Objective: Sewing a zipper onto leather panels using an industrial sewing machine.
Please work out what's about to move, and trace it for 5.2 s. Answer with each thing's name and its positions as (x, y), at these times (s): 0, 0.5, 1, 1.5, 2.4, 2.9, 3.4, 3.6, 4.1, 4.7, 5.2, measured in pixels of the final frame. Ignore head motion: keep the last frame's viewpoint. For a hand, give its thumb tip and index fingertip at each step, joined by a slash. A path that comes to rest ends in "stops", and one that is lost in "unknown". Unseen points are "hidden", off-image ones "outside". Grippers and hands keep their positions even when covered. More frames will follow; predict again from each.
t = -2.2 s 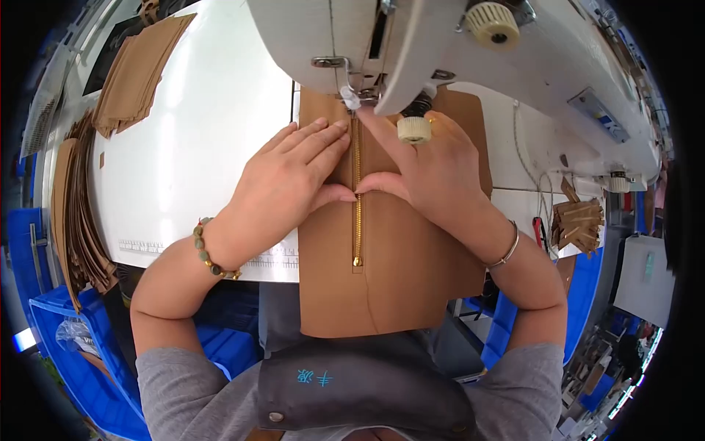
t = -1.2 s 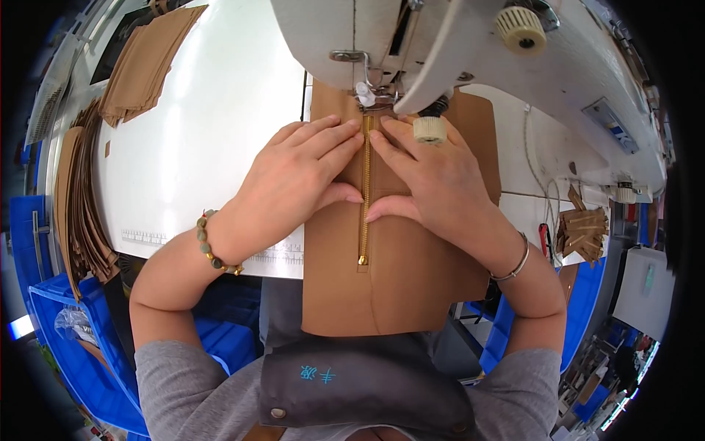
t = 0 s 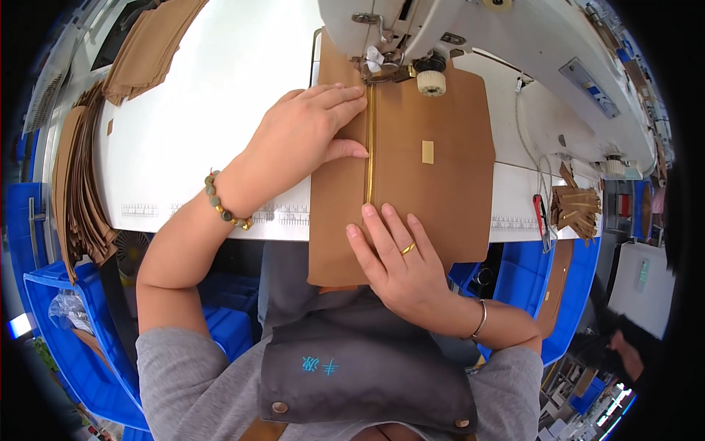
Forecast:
large brown leather panel with gold zipper: (401, 171) (405, 158) (410, 156) (435, 149) (421, 157) (402, 168) (400, 166) (400, 165) (401, 167) (403, 168) (400, 140)
left hand: (358, 151)/(359, 97) (335, 223)/(341, 207) (355, 247)/(357, 225) (371, 236)/(365, 222) (351, 248)/(359, 219) (342, 264)/(362, 237) (284, 225)/(300, 208) (337, 207)/(342, 166) (350, 230)/(354, 157) (353, 233)/(363, 154) (357, 196)/(362, 119)
right hand: (371, 260)/(358, 223) (414, 270)/(380, 235) (437, 257)/(411, 215) (478, 199)/(465, 186) (462, 151)/(461, 135) (398, 233)/(400, 199) (365, 264)/(366, 222) (367, 266)/(366, 222) (371, 229)/(378, 161) (379, 233)/(378, 161) (375, 198)/(379, 128)

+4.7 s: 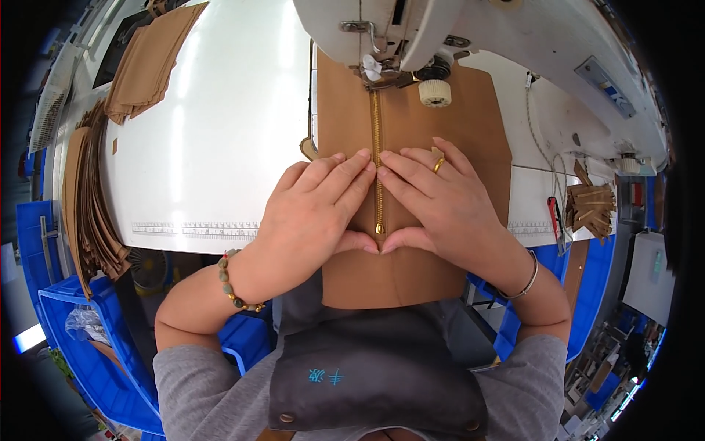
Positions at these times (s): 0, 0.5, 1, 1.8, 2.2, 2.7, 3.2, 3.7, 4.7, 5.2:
large brown leather panel with gold zipper: (412, 176) (408, 147) (407, 124) (408, 121) (407, 113) (407, 93) stops
left hand: (363, 245)/(370, 165) (365, 207)/(367, 127) (367, 169)/(366, 93) (362, 214)/(368, 149) (364, 199)/(368, 135) (367, 153)/(365, 100) (369, 167)/(365, 111) (370, 170)/(366, 113) unknown
right hand: (390, 243)/(386, 170) (385, 208)/(385, 135) (379, 172)/(382, 112) (382, 198)/(382, 147) (382, 184)/(386, 131) (380, 151)/(385, 105) (383, 153)/(384, 102) (386, 150)/(387, 105) (383, 147)/(387, 107) (390, 146)/(396, 112)

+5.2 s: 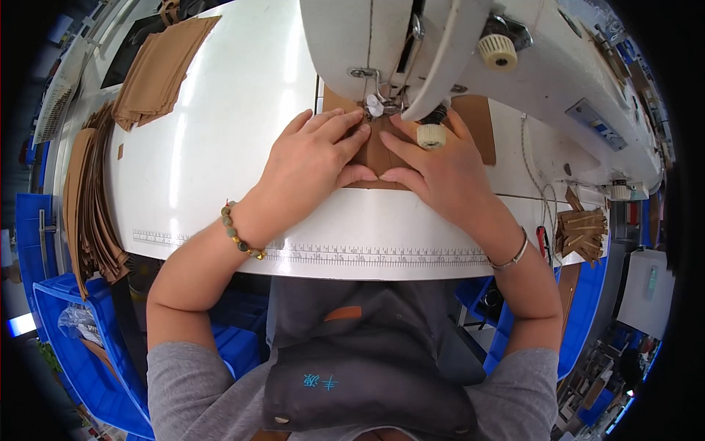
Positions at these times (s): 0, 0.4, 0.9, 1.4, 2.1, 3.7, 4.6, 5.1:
large brown leather panel with gold zipper: (405, 123) (405, 127) (405, 127) (406, 129) (402, 127) (422, 172) (421, 166) (422, 164)
left hand: (367, 175)/(366, 125) (374, 177)/(371, 126) (374, 180)/(372, 128) (376, 178)/(373, 126) (370, 173)/(367, 127) (362, 198)/(363, 134) (366, 188)/(364, 126) (366, 186)/(364, 125)

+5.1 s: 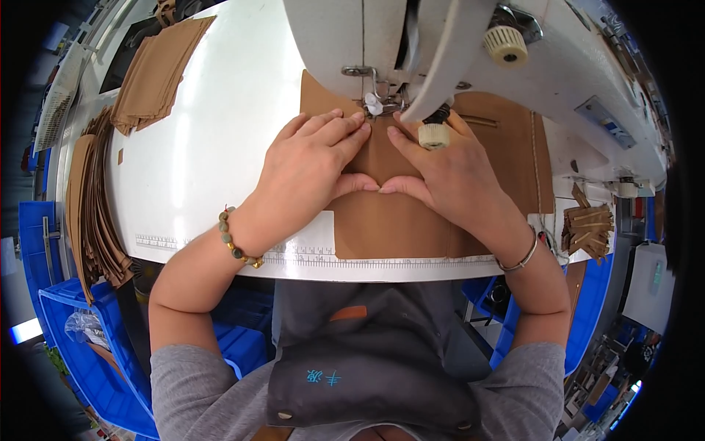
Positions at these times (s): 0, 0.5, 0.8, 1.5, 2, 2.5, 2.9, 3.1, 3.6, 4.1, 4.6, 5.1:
large brown leather panel with gold zipper: (425, 162) (427, 156) (427, 157) (431, 154) (432, 152) (431, 150) (429, 152) (431, 155) (420, 253) (417, 243) (414, 240) (416, 238)
red and black thread snips: (543, 239) (543, 239) (543, 239) (543, 239) (543, 239) (543, 239) (555, 243) (584, 252) (579, 240) (481, 223) (463, 219) (378, 197)
left hand: (369, 186)/(365, 122) (370, 183)/(364, 120) (369, 185)/(365, 123) (369, 177)/(363, 118) (355, 175)/(365, 126) (364, 177)/(355, 118) (367, 179)/(358, 123) (380, 192)/(375, 139) (360, 307)/(368, 258) (363, 283)/(364, 255) (367, 281)/(367, 254) (368, 280)/(368, 254)
right hand: (386, 190)/(404, 147) (450, 92)/(452, 85) (455, 95)/(455, 86) (294, 260)/(329, 141) (240, 204)/(308, 80) (394, 249)/(403, 219) (550, 250)/(561, 227) (592, 256)/(608, 225) (584, 250)/(587, 224) (527, 233)/(522, 214) (476, 224)/(467, 207) (397, 207)/(396, 198)

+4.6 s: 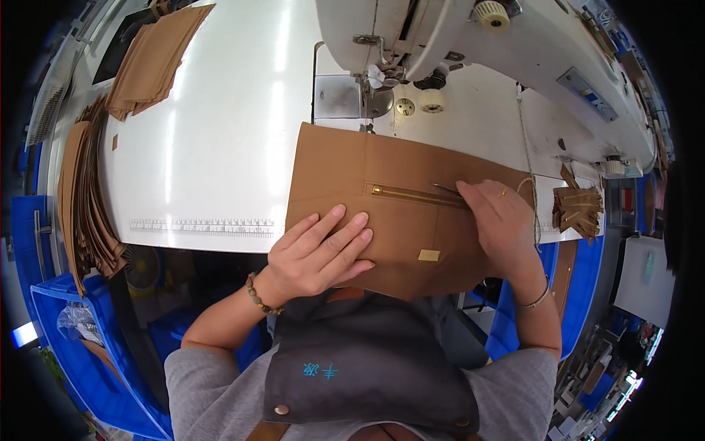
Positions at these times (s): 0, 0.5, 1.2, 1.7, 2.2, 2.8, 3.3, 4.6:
large brown leather panel with gold zipper: (410, 215) (412, 213) (408, 217) (412, 215) (412, 214) (403, 259) (410, 232) (565, 280)
red and black thread snips: (457, 193) (375, 173) (527, 156) (567, 184) (558, 185) (545, 186) stops
left hand: (365, 258)/(364, 229) (366, 257)/(365, 229) (360, 257)/(361, 231) (355, 253)/(353, 225) (350, 251)/(350, 224) (268, 236)/(258, 212) (284, 227)/(277, 203) (286, 211)/(286, 206)
right hand: (470, 199)/(461, 181) (393, 182)/(392, 173) (533, 167)/(533, 148) (555, 190)/(576, 166) (496, 181)/(517, 165) (465, 284)/(467, 286) (441, 272)/(442, 264) (600, 291)/(602, 291)

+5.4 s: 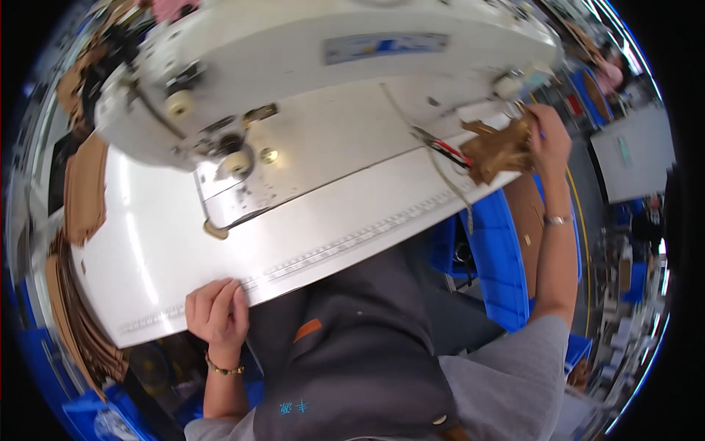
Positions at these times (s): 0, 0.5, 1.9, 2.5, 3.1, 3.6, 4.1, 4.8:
brown zipper strip: (518, 138) (368, 218) (354, 222) (363, 208) (363, 204) (343, 234) (316, 218) (300, 217)
small brown rectangular pocket piece: (86, 187) (86, 187) (86, 187) (86, 187) (83, 186) (229, 257) (267, 230) (262, 241)
left hand: (236, 286)/(234, 282) (213, 179)/(206, 152) (223, 187)/(229, 153) (133, 158)/(132, 155) (83, 198)/(86, 196) (223, 292)/(212, 270) (242, 239)/(234, 238) (246, 234)/(244, 193)
right hand: (531, 119)/(527, 106) (373, 202)/(354, 197) (358, 197)/(340, 191) (350, 180)/(338, 163) (351, 178)/(342, 163) (338, 204)/(306, 192) (292, 194)/(269, 185) (276, 191)/(246, 182)

